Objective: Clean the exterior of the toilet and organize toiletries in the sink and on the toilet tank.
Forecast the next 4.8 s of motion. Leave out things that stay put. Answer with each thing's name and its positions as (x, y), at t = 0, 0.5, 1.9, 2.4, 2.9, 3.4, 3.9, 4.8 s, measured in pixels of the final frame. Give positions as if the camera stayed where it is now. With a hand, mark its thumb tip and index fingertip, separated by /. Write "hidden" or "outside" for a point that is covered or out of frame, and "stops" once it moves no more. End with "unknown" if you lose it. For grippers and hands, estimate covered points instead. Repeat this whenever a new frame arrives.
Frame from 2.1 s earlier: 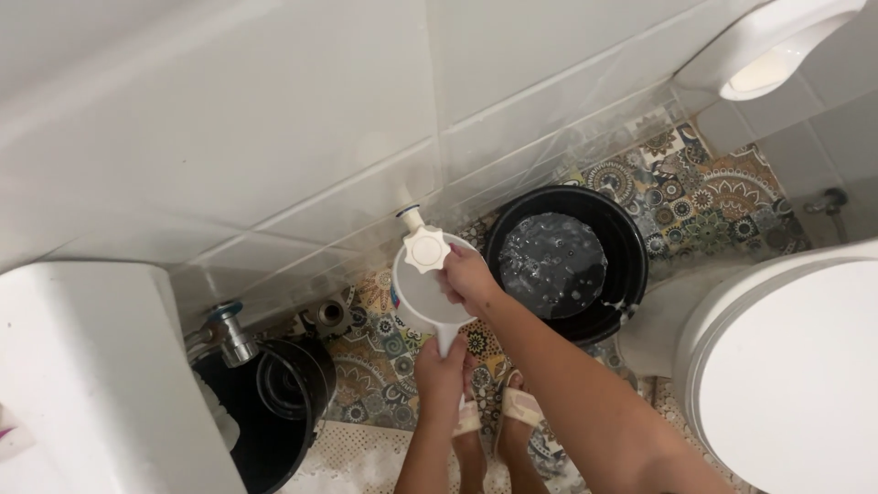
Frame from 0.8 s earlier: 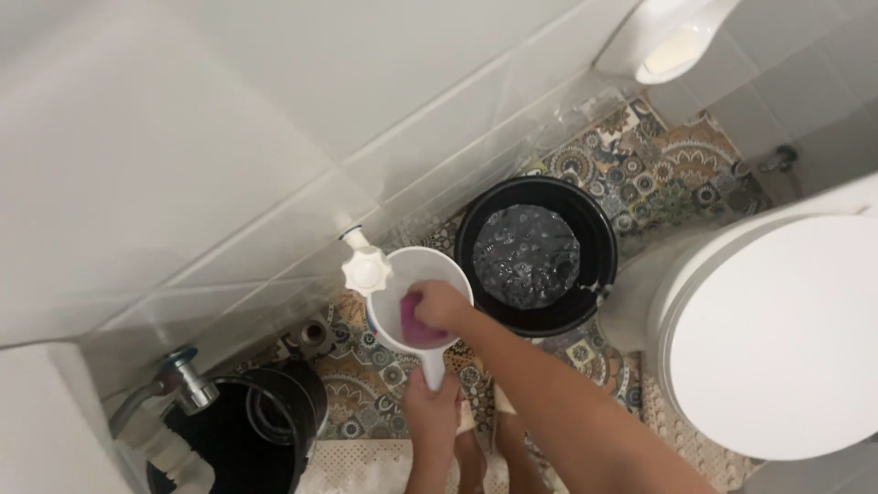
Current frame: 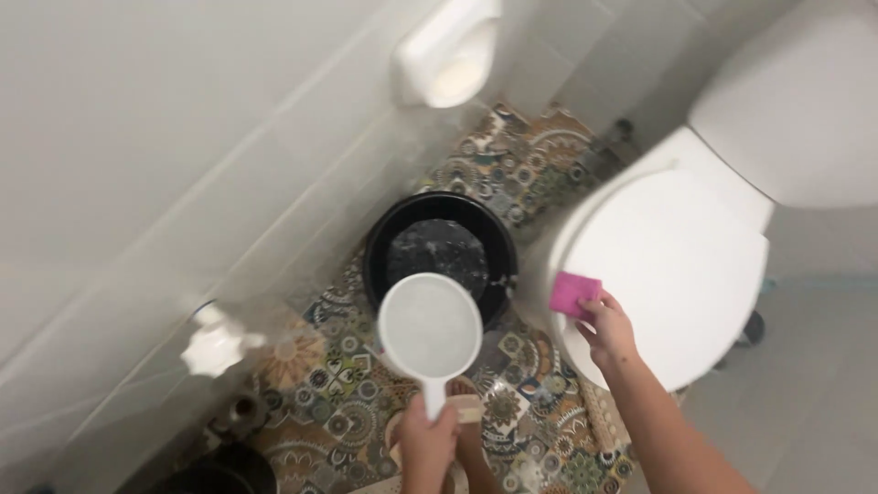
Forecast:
white plastic water dipper: (431, 329) (552, 306) (322, 316) (355, 304) (526, 151) outside (591, 68) (334, 320)
pink sponge: (575, 295) (622, 293) stops
left hand: (450, 405)/(444, 404) (546, 368)/(553, 382) (296, 349)/(278, 342) (305, 308)/(314, 314) (505, 149)/(482, 145) (620, 30)/(584, 11) (554, 97)/(531, 104) (317, 361)/(303, 353)
right hand: (578, 305)/(581, 290) (584, 338)/(545, 348) (347, 341)/(371, 357) (394, 316)/(413, 342) (566, 150)/(556, 175) (677, 27)/(679, 36) (629, 118)/(601, 137) (359, 342)/(364, 362)

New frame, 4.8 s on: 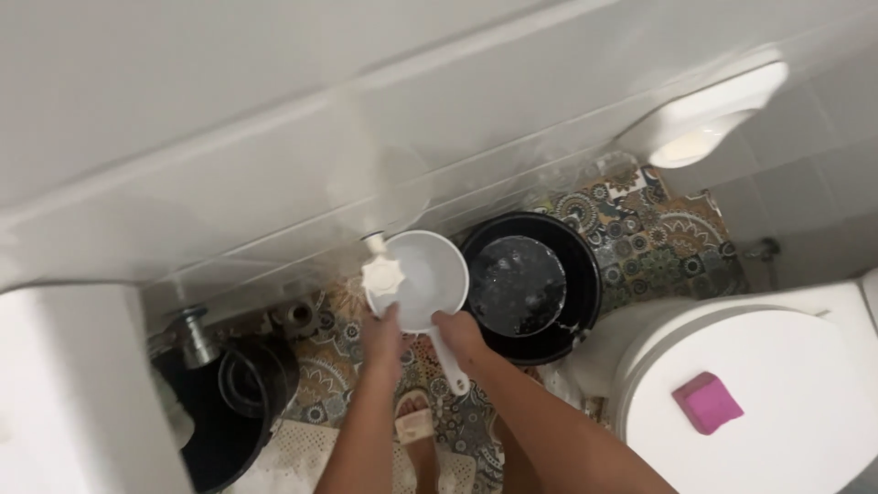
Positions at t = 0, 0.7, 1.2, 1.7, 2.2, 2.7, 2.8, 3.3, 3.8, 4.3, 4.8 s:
white plastic water dipper: (420, 283) (374, 290) (389, 291) (382, 290) (383, 293) (386, 298) (386, 297) (386, 296) (431, 291) (580, 307) (562, 301)
left hand: (393, 310)/(382, 296) (387, 317)/(401, 338) (394, 329)/(396, 347) (398, 328)/(398, 340) (396, 333)/(396, 349) (397, 338)/(399, 352) (398, 340)/(400, 355) (400, 336)/(402, 356) (438, 332)/(429, 338) (559, 364)/(556, 362) (571, 350)/(563, 347)
right hand: (431, 312)/(425, 330) (415, 290)/(420, 315) (394, 247)/(388, 255) (394, 265)/(389, 256) (407, 273)/(404, 267) (408, 270)/(404, 274) (407, 272)/(401, 277) (409, 275)/(402, 280) (475, 273)/(470, 274) (640, 322)/(646, 320) (639, 306)/(642, 310)

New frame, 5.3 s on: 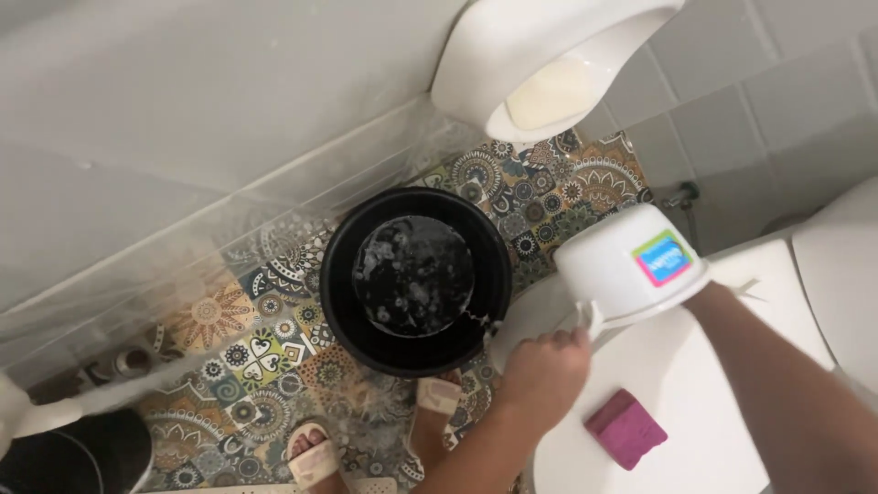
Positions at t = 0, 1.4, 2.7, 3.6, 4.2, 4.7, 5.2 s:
white plastic water dipper: (628, 269) (170, 396) (180, 437) (104, 462) (149, 486) outside outside
left hand: (561, 361)/(561, 352) (212, 487)/outside outside outside/(68, 485) outside/(66, 492) outside outside
right hand: (601, 313)/(600, 304) (204, 346)/(206, 333) outside outside outside outside outside

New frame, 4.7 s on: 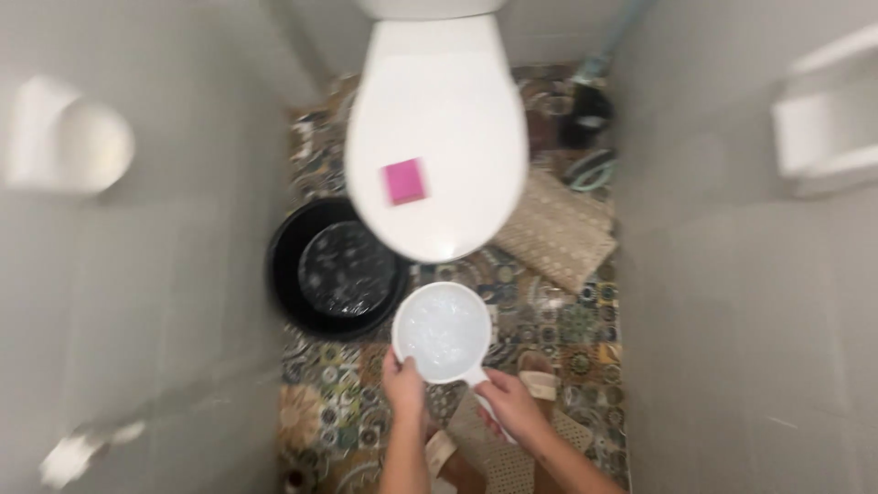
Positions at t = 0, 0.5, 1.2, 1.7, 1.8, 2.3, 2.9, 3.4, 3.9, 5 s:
white plastic water dipper: (442, 333) (569, 252) (561, 227) (556, 189) (565, 192) (541, 143) (503, 311) (337, 380) (231, 401) (237, 401)
left hand: (406, 357)/(394, 342) (503, 270)/(508, 267) (476, 215)/(477, 213) (460, 202)/(466, 201) (457, 205)/(459, 208) (483, 195)/(494, 197) (488, 335)/(491, 340) (342, 410)/(348, 405) (250, 448)/(248, 437) (277, 440)/(285, 420)
right hand: (477, 385)/(467, 379) (554, 287)/(554, 292) (541, 260)/(546, 262) (543, 213)/(545, 204) (540, 207)/(539, 211) (529, 197)/(533, 184) (528, 354)/(521, 346) (368, 396)/(368, 393) (278, 421)/(277, 423) (280, 421)/(278, 421)

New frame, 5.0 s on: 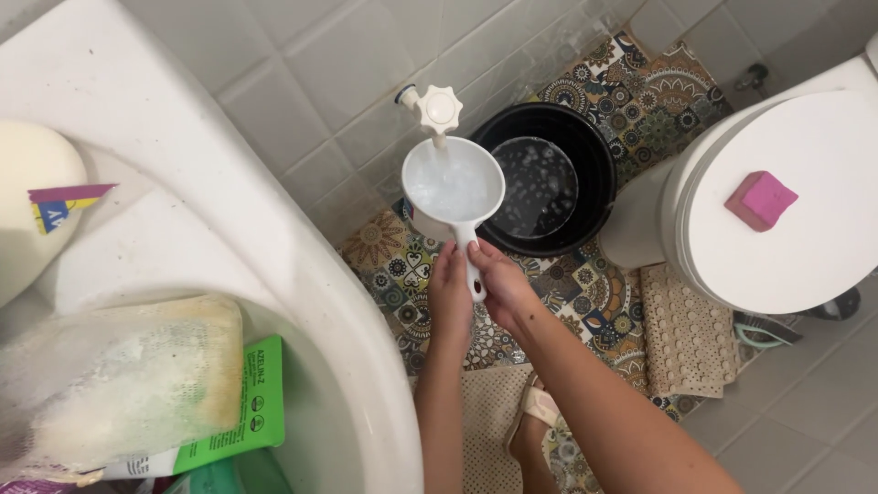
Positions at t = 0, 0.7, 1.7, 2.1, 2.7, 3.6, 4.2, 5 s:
white plastic water dipper: (453, 187) (452, 190) (615, 253) (587, 276) (564, 245) (448, 173) stops
left hand: (456, 253)/(456, 242) (459, 251)/(458, 240) (663, 311)/(648, 291) (674, 318)/(652, 300) (610, 295)/(597, 286) (459, 292)/(459, 279) (469, 295)/(457, 270) (475, 296)/(466, 273)
right hand: (472, 242)/(456, 237) (472, 240)/(455, 239) (658, 300)/(640, 287) (653, 297)/(633, 298) (602, 266)/(577, 266) (466, 229)/(447, 236) (473, 228)/(451, 232) (474, 229)/(454, 231)

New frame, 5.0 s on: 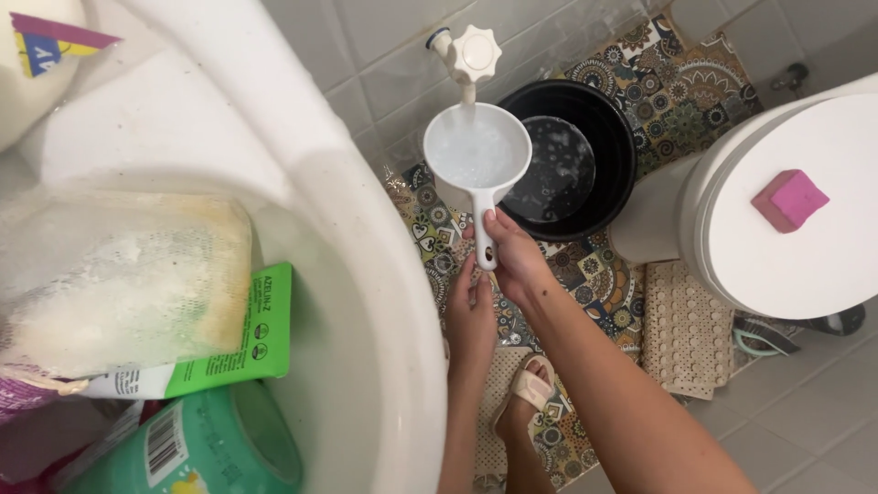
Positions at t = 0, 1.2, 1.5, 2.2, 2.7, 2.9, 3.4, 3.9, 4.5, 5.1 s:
white plastic water dipper: (476, 152) (475, 169) (503, 213) (701, 450) (672, 407) (607, 349) (509, 274) (549, 125) stops
white star-shaped faucet knob: (475, 52) (475, 52) (475, 52) (475, 52) (475, 52) (475, 52) (475, 52) (475, 52) (437, 22) (441, 38)
left hand: (485, 275)/(478, 253) (478, 267)/(463, 255) (460, 254)/(451, 250) (719, 401)/(711, 413) (665, 427)/(650, 433) (594, 373)/(580, 364) (524, 298)/(517, 306) (471, 176)/(438, 178) (430, 53)/(400, 6) (440, 70)/(450, 28)
right hand: (491, 210)/(470, 210) (501, 241)/(489, 226) (533, 288)/(523, 266) (636, 490)/(627, 479) (621, 466)/(642, 454) (616, 419)/(614, 408) (626, 349)/(615, 343) (596, 296)/(589, 288) (470, 60)/outside (482, 135)/(490, 75)

